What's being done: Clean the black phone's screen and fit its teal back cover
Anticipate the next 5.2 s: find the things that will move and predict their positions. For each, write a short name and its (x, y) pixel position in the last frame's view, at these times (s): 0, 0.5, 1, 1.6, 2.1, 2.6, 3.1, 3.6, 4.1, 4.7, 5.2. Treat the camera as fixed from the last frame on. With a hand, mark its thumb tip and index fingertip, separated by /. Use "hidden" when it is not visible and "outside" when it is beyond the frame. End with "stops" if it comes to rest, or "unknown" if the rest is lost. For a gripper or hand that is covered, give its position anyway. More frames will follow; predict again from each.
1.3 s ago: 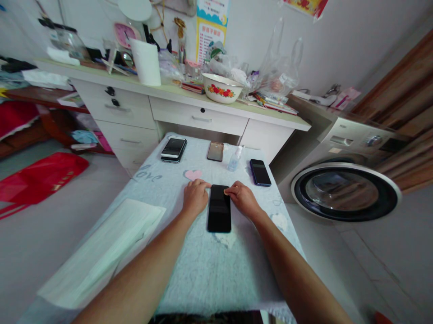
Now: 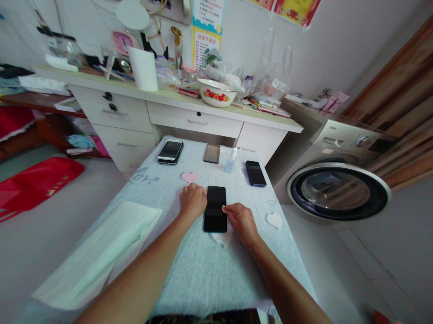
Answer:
small beige cleaning wipe: (224, 209) (216, 213) (221, 192) (217, 189) (210, 188) (209, 188) (222, 190) (212, 189) (205, 189) stops
left hand: (200, 196)/(205, 196) (197, 199)/(201, 196) (196, 203)/(200, 207) (201, 189)/(206, 190) (198, 185)/(206, 183) (201, 185)/(207, 185) (201, 188)/(209, 187) (200, 188)/(207, 188) (199, 186)/(206, 184) stops
right hand: (226, 210)/(221, 210) (219, 213)/(214, 215) (223, 193)/(219, 194) (218, 188)/(215, 190) (211, 188)/(209, 190) (210, 189)/(207, 191) (223, 191)/(220, 192) (213, 189)/(211, 192) (208, 191)/(204, 193) stops

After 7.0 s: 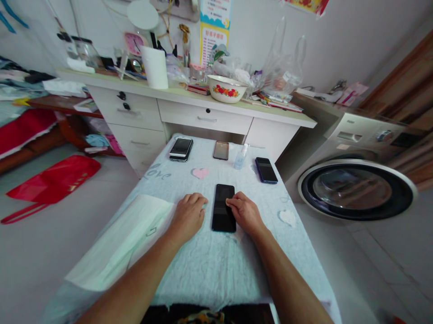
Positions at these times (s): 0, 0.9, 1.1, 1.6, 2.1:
long white tissue sheet: (123, 239) (123, 239) (129, 246) stops
left hand: (203, 210)/(208, 205) (162, 218)/(165, 199) (147, 225)/(144, 205) (139, 230)/(143, 204) (138, 232)/(149, 202)

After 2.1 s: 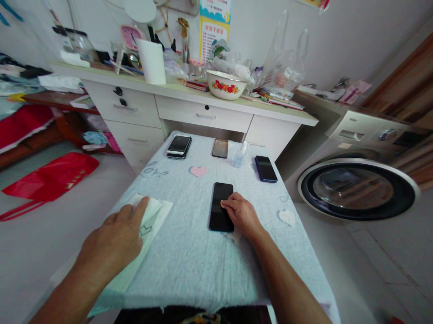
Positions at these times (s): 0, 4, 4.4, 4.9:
left hand: (132, 231)/(144, 200) (130, 212)/(134, 201) (139, 216)/(145, 202) (154, 214)/(148, 199)

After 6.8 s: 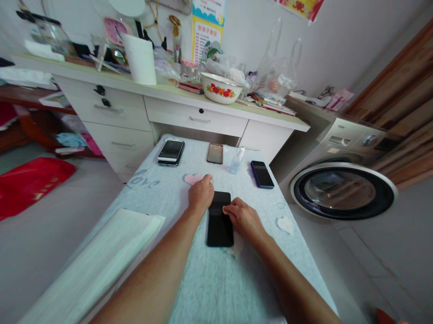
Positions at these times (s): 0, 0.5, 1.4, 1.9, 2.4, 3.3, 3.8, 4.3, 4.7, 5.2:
small beige cleaning wipe: (225, 210) (225, 194) (221, 193) (213, 192) (224, 191) (213, 192) (209, 204) (209, 210) (209, 208) (210, 202)
right hand: (229, 211)/(222, 214) (227, 193)/(223, 195) (225, 195)/(219, 196) (218, 196)/(210, 196) (227, 194)/(222, 195) (218, 196)/(211, 196) (215, 205)/(207, 208) (215, 212)/(207, 215) (214, 207)/(207, 212) (215, 204)/(208, 206)

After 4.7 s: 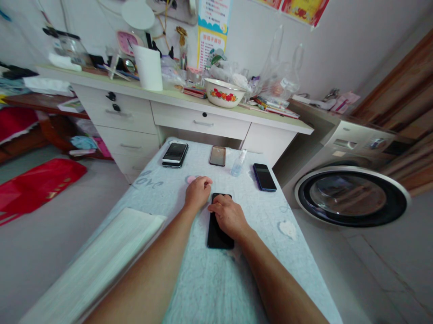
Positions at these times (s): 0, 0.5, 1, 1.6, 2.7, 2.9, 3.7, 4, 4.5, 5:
small beige cleaning wipe: (210, 209) (211, 203) (217, 197) (222, 199) (225, 196) (222, 195) (213, 207) (217, 204) (221, 201) (215, 205)
left hand: (207, 185)/(211, 184) (207, 185)/(212, 184) (209, 187)/(213, 186) (216, 189)/(219, 190) (215, 186)/(220, 188) (215, 185)/(220, 188) (217, 185)/(219, 189) (216, 188)/(219, 189) stops
right hand: (214, 209)/(208, 213) (216, 205)/(209, 207) (222, 199)/(215, 199) (224, 199)/(221, 200) (226, 197)/(223, 198) (223, 196)/(220, 197) (215, 208)/(212, 211) (219, 205)/(215, 207) (223, 202)/(219, 204) (218, 207)/(213, 209)

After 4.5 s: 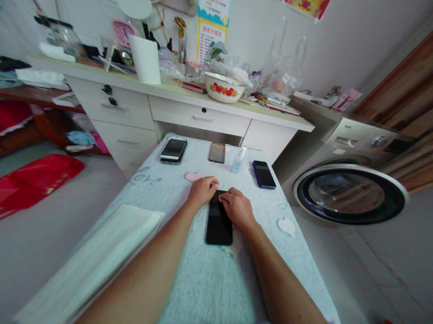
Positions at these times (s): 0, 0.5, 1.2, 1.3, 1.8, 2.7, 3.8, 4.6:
right hand: (222, 199)/(219, 201) (217, 204)/(212, 206) (227, 193)/(224, 194) (227, 193)/(223, 193) (220, 194)/(216, 196) (227, 193)/(224, 193) (226, 201)/(222, 203) (223, 204)/(217, 205)

